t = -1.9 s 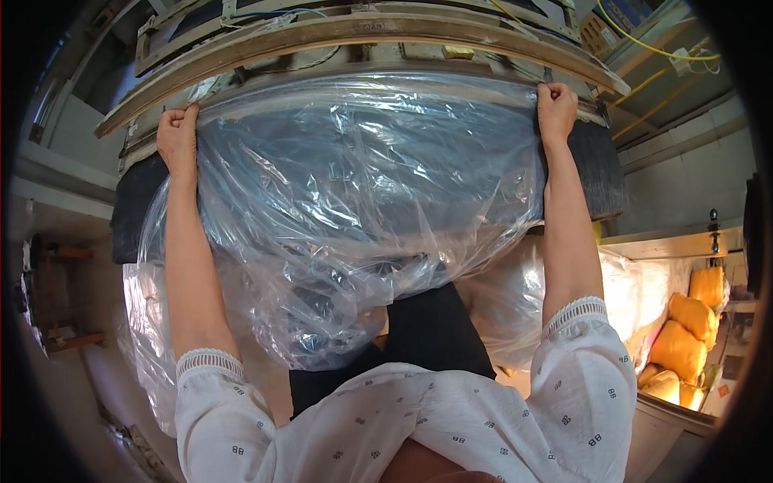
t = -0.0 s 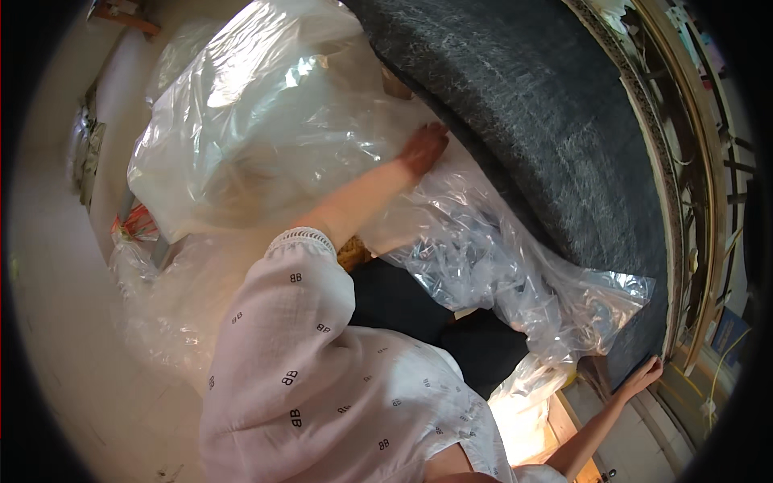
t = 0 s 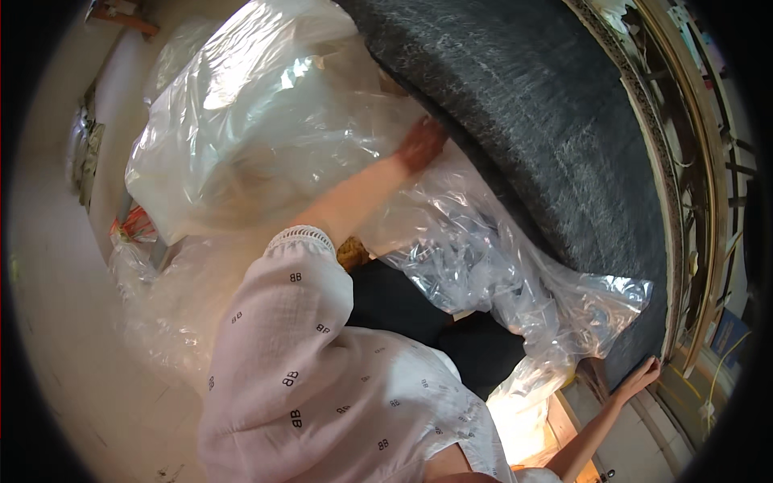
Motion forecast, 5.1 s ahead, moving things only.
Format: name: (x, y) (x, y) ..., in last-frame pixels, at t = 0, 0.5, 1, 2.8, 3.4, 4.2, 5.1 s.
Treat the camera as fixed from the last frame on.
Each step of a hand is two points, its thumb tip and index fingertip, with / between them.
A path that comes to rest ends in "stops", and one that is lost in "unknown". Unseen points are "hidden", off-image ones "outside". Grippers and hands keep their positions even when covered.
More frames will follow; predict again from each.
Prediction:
clear plastic sheet: (495, 260) (437, 274) (416, 249) hidden hidden hidden hidden
clear plastic sheet: hidden hidden hidden (508, 391) (503, 368) (504, 394) (579, 397)
left hand: (448, 145)/(449, 126) (503, 87)/(499, 70) (322, 76)/(314, 59) (250, 248)/(248, 240) (561, 188)/(516, 181) (631, 206)/(609, 189) (626, 257)/(608, 232)
right hand: (654, 360)/(656, 357) (641, 361)/(650, 353) (640, 353)/(650, 347) (598, 400)/(611, 402) (545, 357)/(541, 354) (503, 429)/(506, 427) (669, 447)/(675, 446)

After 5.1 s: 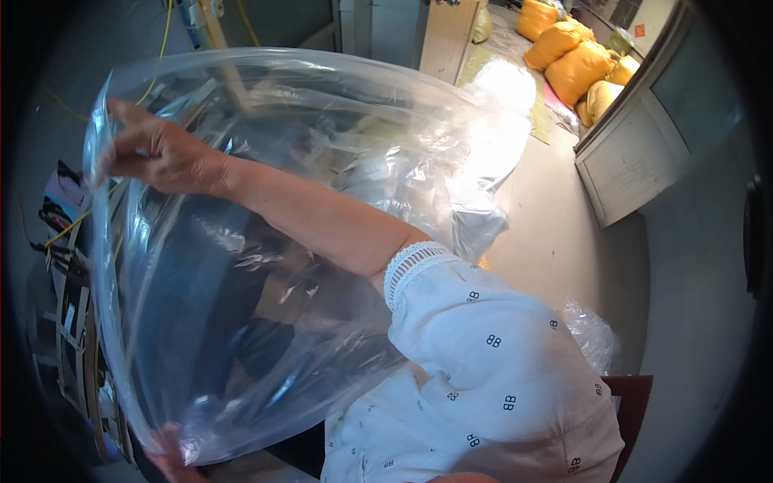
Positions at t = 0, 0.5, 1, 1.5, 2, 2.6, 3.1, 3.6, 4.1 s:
clear plastic sheet: (272, 260) (264, 346) (242, 349) (231, 340) (227, 325) (234, 311) (230, 317) (187, 375) (187, 375)
left hand: (151, 441)/(157, 430) (154, 449)/(143, 451) (153, 447)/(157, 460) (137, 413)/(128, 421) outside (216, 482)/outside outside outside outside
right hand: (132, 180)/(123, 176) (252, 167)/(248, 150) (280, 108)/(279, 92) (233, 140)/(233, 118) (204, 220)/(193, 201) (205, 207)/(196, 187) (175, 222)/(168, 204) outside outside

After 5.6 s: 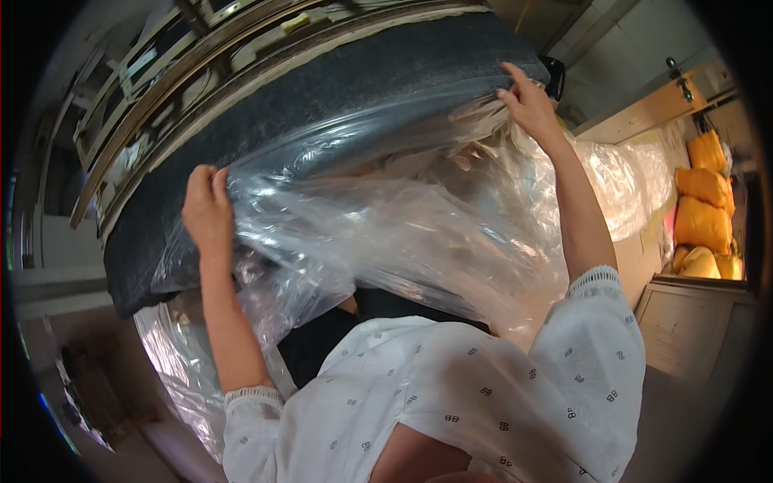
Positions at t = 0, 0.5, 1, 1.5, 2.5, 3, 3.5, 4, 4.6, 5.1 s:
clear plastic sheet: (362, 145) (407, 118) (421, 111) (379, 144) (320, 153) (264, 159) (264, 148) (309, 149) (350, 93) (352, 87)
clear plastic sheet: (362, 235) (330, 199) (248, 231) (221, 288) (373, 182) (336, 194) (207, 320) (337, 229) (358, 233) (316, 283)
left hand: (223, 170)/(215, 174) (212, 139)/(205, 139) (224, 128)/(213, 129) (229, 176)/(219, 166) (267, 223)/(250, 197) (244, 269)/(245, 257) (66, 292)/(71, 291) (140, 318)/(141, 305) (291, 410)/(277, 380) (285, 381)/(284, 378)
right hand: (505, 95)/(506, 71) (538, 3)/outside (514, 34)/(515, 21) (276, 131)/(265, 127) (464, 41)/(475, 47) (461, 36)/(466, 37) (469, 31)/(473, 38) (483, 32)/(489, 35) (484, 26)/(492, 25) (482, 24)/(492, 25)

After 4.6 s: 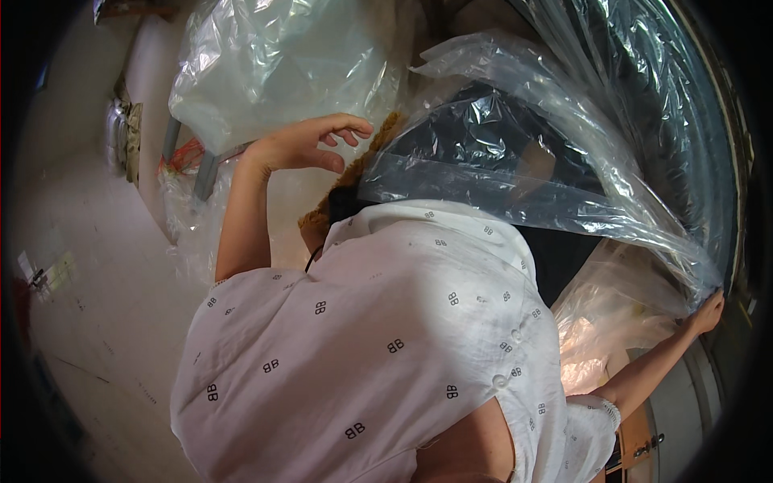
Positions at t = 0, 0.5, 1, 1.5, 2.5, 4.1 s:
clear plastic sheet: (646, 109) (650, 111) (600, 49) (623, 45) (662, 202) (651, 233)
clear plastic sheet: (537, 151) (531, 154) (550, 91) (587, 30) (657, 164) (653, 199)
left hand: (339, 174)/(371, 134) (378, 147)/(379, 142) outside outside unknown
right hand: (720, 290)/(717, 292) (721, 288)/(717, 290) (724, 293)/(723, 286) (704, 312)/(709, 308) (709, 308)/(709, 309) (691, 366)/(690, 362)

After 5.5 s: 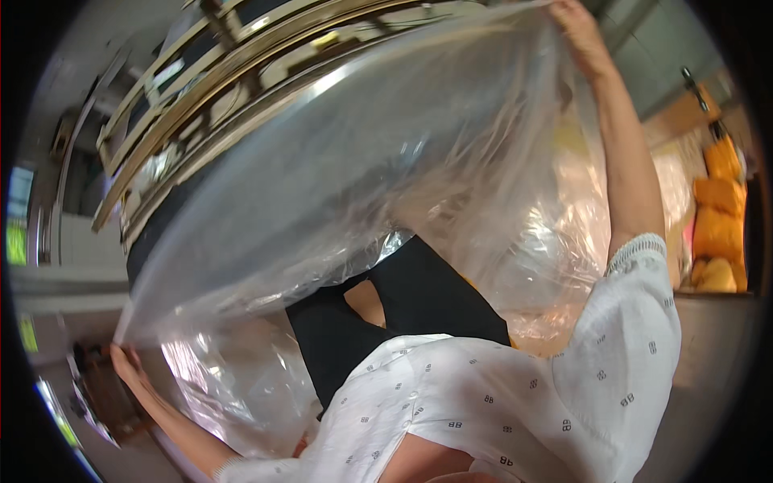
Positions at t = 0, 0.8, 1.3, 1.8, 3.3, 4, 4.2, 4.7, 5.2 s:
clear plastic sheet: (374, 163) (341, 169) (339, 166) (357, 162) (425, 312) (458, 186) (433, 188) (331, 214) (279, 251)
clear plastic sheet: (338, 181) (320, 186) (322, 181) (331, 179) (383, 326) (415, 215) (395, 220) (320, 253) (276, 286)
left hand: (115, 346)/(117, 341) (123, 239)/(123, 242) (122, 250)/(127, 250) (125, 242)/(131, 244) (86, 432)/(81, 425) (139, 286)/(141, 288) (138, 304)/(141, 308) (143, 246)/(142, 248) (139, 237)/(141, 238)
right hand: (552, 6)/(546, 8) (512, 15)/(512, 15) (521, 10)/(531, 17) (512, 13)/(518, 22) (532, 200)/(523, 192) (631, 18)/(623, 10) (541, 64)/(538, 54) (547, 34)/(545, 32) (346, 345)/(318, 333)

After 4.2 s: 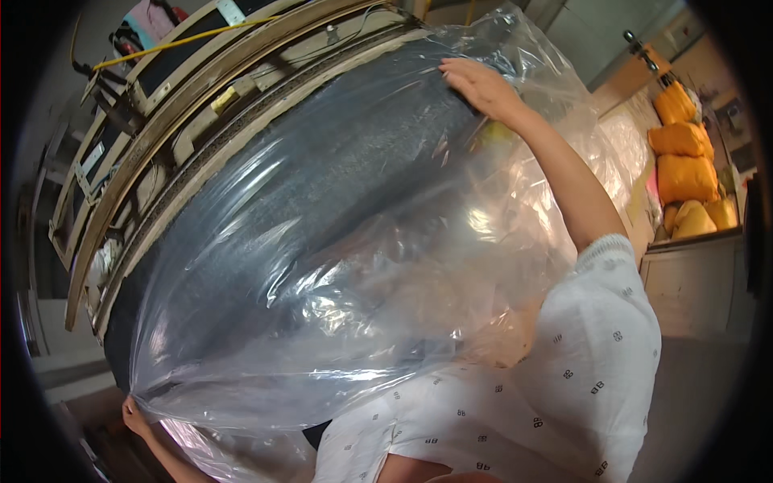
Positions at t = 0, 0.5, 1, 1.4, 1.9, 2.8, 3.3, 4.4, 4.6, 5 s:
clear plastic sheet: (362, 229) (270, 280) (229, 333) (235, 327) (264, 304) (348, 302) (336, 253) (331, 238) (319, 274) (332, 263)
clear plastic sheet: (332, 272) (270, 318) (238, 362) (240, 345) (260, 334) (341, 331) (321, 290) (315, 283) (300, 305) (309, 292)
left hand: (125, 394)/(129, 397) (112, 341)/(112, 342) (105, 333)/(108, 333) (104, 337)/(103, 338) (108, 329)/(107, 330) (108, 333)/(108, 335) (114, 367)/(115, 371) stops
right hand: (450, 73)/(446, 61) (456, 33)/(455, 32) (318, 402)/(289, 399) (433, 246)/(422, 237) (359, 246)/(344, 224) (665, 106)/(654, 94) (486, 128)/(490, 101) (488, 170)/(494, 125) (450, 152)/(453, 104) (438, 103)/(462, 92)

